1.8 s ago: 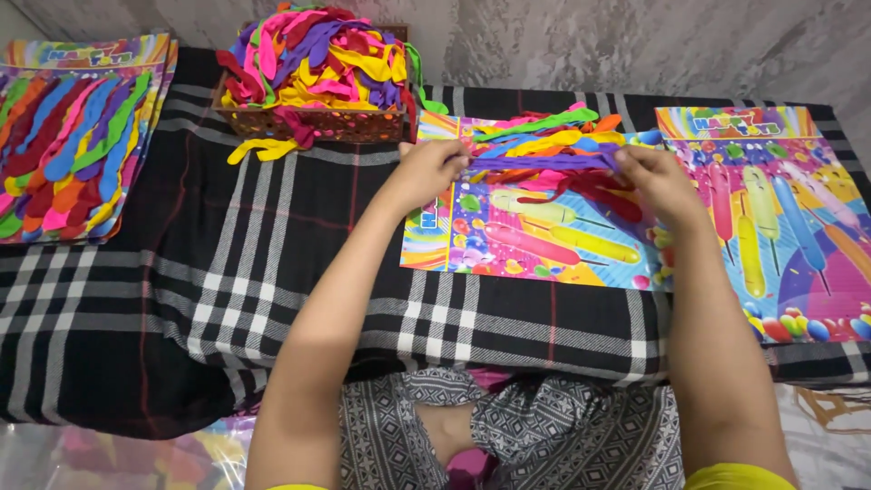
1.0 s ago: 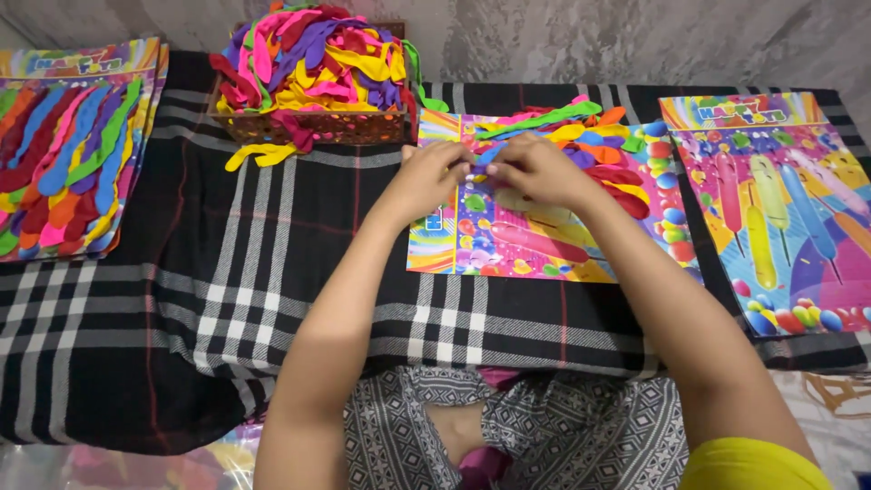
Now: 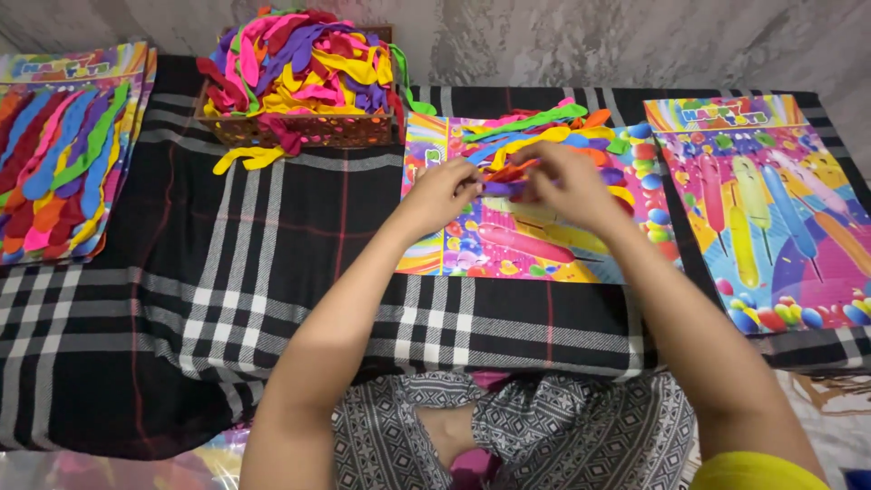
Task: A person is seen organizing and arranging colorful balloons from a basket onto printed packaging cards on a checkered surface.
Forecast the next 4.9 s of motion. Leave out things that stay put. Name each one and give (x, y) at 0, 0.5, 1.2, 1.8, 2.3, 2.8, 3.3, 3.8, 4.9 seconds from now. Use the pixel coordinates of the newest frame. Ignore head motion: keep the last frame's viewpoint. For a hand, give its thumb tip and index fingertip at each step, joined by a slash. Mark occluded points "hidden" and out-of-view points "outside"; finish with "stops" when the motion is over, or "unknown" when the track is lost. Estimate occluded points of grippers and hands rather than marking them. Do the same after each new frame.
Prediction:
left hand: (479, 190)/(481, 183) (474, 202)/(479, 189) (477, 190)/(483, 182) (484, 193)/(485, 183) (484, 191)/(485, 185) (480, 187)/(485, 181) (486, 193)/(487, 187) (405, 160)/(387, 154) (420, 124)/(414, 134)
right hand: (531, 177)/(510, 161) (498, 191)/(492, 183) (492, 186)/(491, 188) (493, 184)/(493, 177) (490, 189)/(489, 182) (495, 185)/(491, 181) (500, 191)/(504, 187) (511, 186)/(514, 184) (501, 202)/(498, 195)

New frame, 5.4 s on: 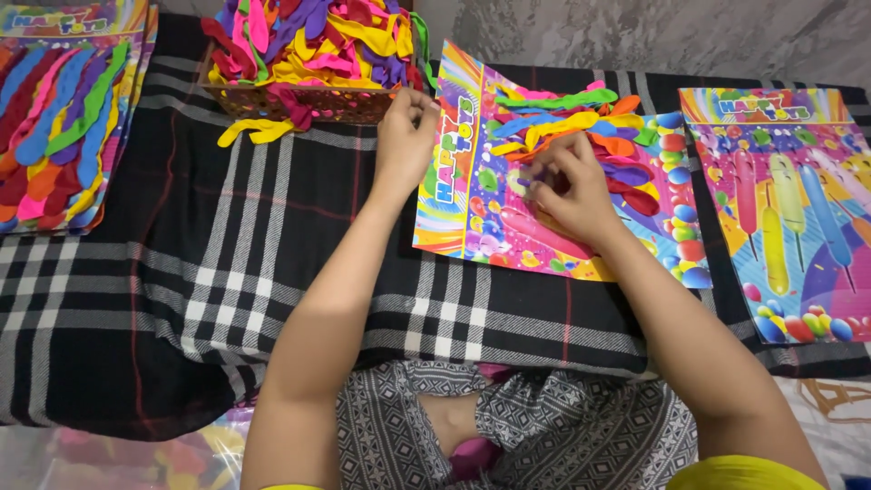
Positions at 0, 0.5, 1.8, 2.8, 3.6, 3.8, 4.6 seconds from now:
left hand: (434, 103)/(429, 114) (436, 104)/(431, 115) (435, 107)/(429, 116) (436, 107)/(429, 116) (442, 145)/(437, 113) (476, 163)/(475, 132) (442, 182)/(441, 147)
right hand: (534, 182)/(534, 173) (524, 189)/(523, 185) (527, 187)/(518, 178) (541, 181)/(521, 170) (545, 176)/(525, 158) (518, 178)/(504, 141) (528, 161)/(518, 150)

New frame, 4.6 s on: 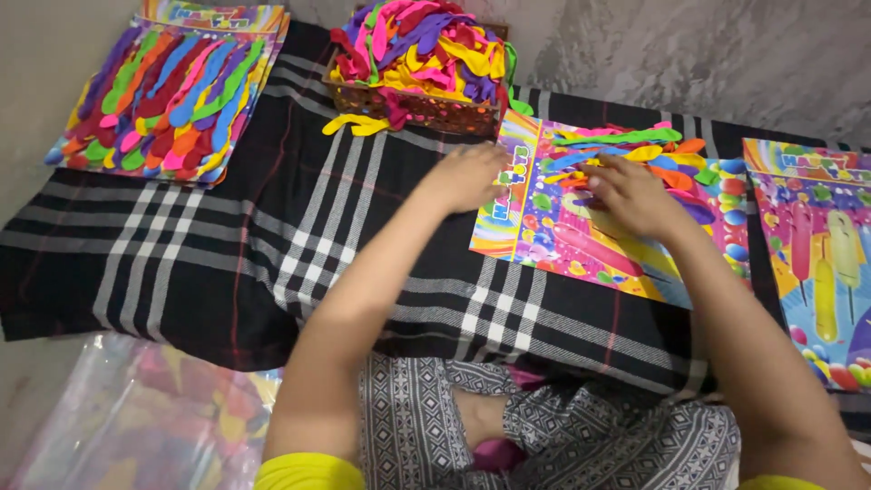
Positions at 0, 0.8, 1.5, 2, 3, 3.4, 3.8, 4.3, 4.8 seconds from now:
yellow balloon: hidden hidden (459, 62) (490, 98) (621, 188) (637, 196) (645, 187) (652, 177) (631, 186)
left hand: (509, 189)/(511, 159) (376, 89)/(376, 45) (403, 89)/(405, 73) (473, 94)/(471, 91) (567, 197)/(565, 168) (630, 194)/(635, 177) (624, 187)/(615, 199) (581, 182)/(585, 186) (574, 183)/(573, 185)
right hand: (592, 180)/(581, 171) (476, 93)/(466, 67) (471, 74)/(479, 69) (496, 106)/(496, 98) (683, 183)/(679, 177) (638, 194)/(643, 180) (674, 183)/(678, 176) (713, 170)/(719, 169) (703, 183)/(693, 165)

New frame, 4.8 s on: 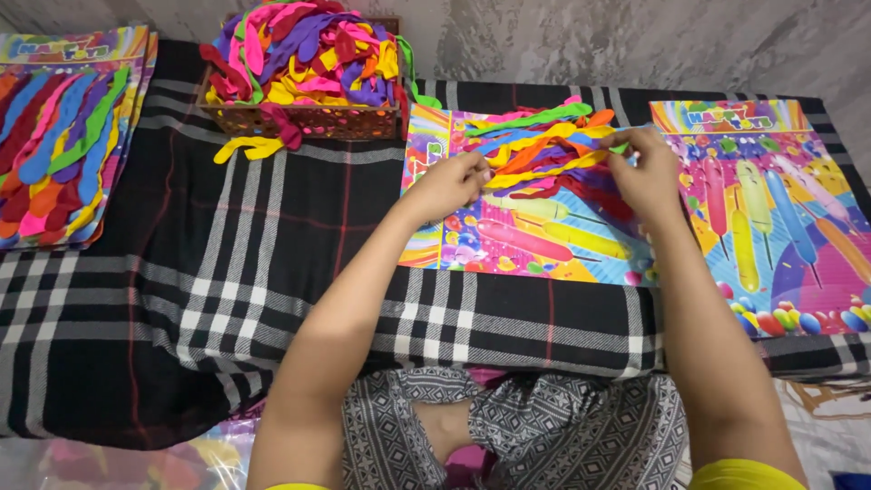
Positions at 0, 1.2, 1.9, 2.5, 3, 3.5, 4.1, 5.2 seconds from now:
yellow balloon: (547, 171) (494, 177) (545, 171) (521, 164) (561, 168) (500, 173) (543, 172) (488, 180)
left hand: (489, 178)/(490, 179) (488, 166)/(493, 165) (490, 171)/(492, 167) (479, 164)/(483, 162) (490, 179)/(493, 180) stops
right hand: (615, 157)/(603, 141) (499, 188)/(500, 193) (589, 175)/(591, 158) (552, 165)/(555, 175) (633, 165)/(630, 163) (512, 181)/(500, 166) (595, 165)/(595, 167) (499, 184)/(496, 176)

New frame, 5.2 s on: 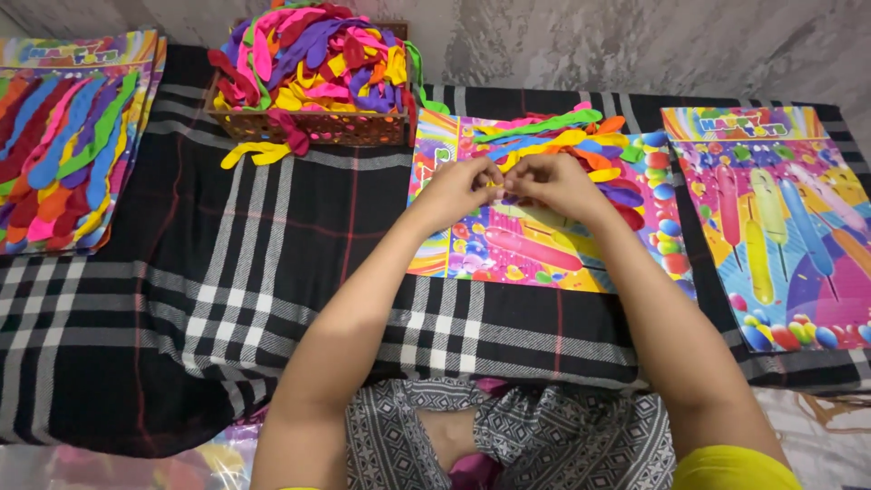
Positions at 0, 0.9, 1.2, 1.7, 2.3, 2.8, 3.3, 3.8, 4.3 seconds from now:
yellow balloon: (498, 186) (514, 185) (504, 173) (503, 182) (501, 181) (508, 191) stops
left hand: (499, 195)/(500, 184) (492, 186)/(500, 176) (493, 187)/(498, 166) (492, 184)/(497, 165) (496, 184)/(498, 168) (431, 152)/(423, 146) (425, 140)/(425, 144) (438, 132)/(439, 134) (432, 132)/(434, 134)
right hand: (509, 191)/(505, 183) (507, 171)/(501, 181) (506, 185)/(504, 180) (504, 185)/(507, 174) (500, 186)/(498, 179) (505, 183)/(501, 181) (493, 196)/(492, 191) (495, 202)/(492, 189) (498, 205)/(499, 192)

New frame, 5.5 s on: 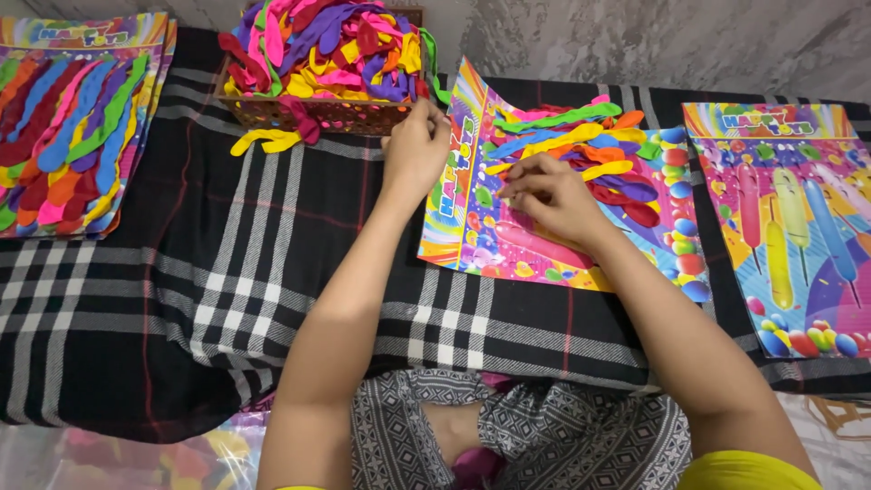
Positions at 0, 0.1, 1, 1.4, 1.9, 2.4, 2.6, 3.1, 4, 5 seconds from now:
yellow balloon: (533, 197) (534, 197) (521, 190) (594, 183) (566, 190) stops
dark pink balloon: (302, 120) (302, 120) (302, 120) (302, 120) (302, 120) (302, 120) (301, 120) (311, 123) (489, 123) (568, 151)
left hand: (447, 121)/(443, 123) (447, 122)/(444, 125) (464, 157)/(454, 141) (469, 179)/(467, 145) (417, 201)/(425, 168) (254, 150)/(249, 108) (249, 155)/(233, 119) (276, 161)/(266, 129) (392, 141)/(389, 135) (555, 160)/(559, 165)
right hand: (517, 199)/(507, 195) (515, 201)/(502, 195) (539, 177)/(527, 174) (515, 185)/(503, 154) (507, 186)/(502, 153) (314, 163)/(304, 127) (302, 157)/(291, 121) (322, 141)/(322, 124) (580, 107)/(591, 111) (574, 139)/(596, 127)

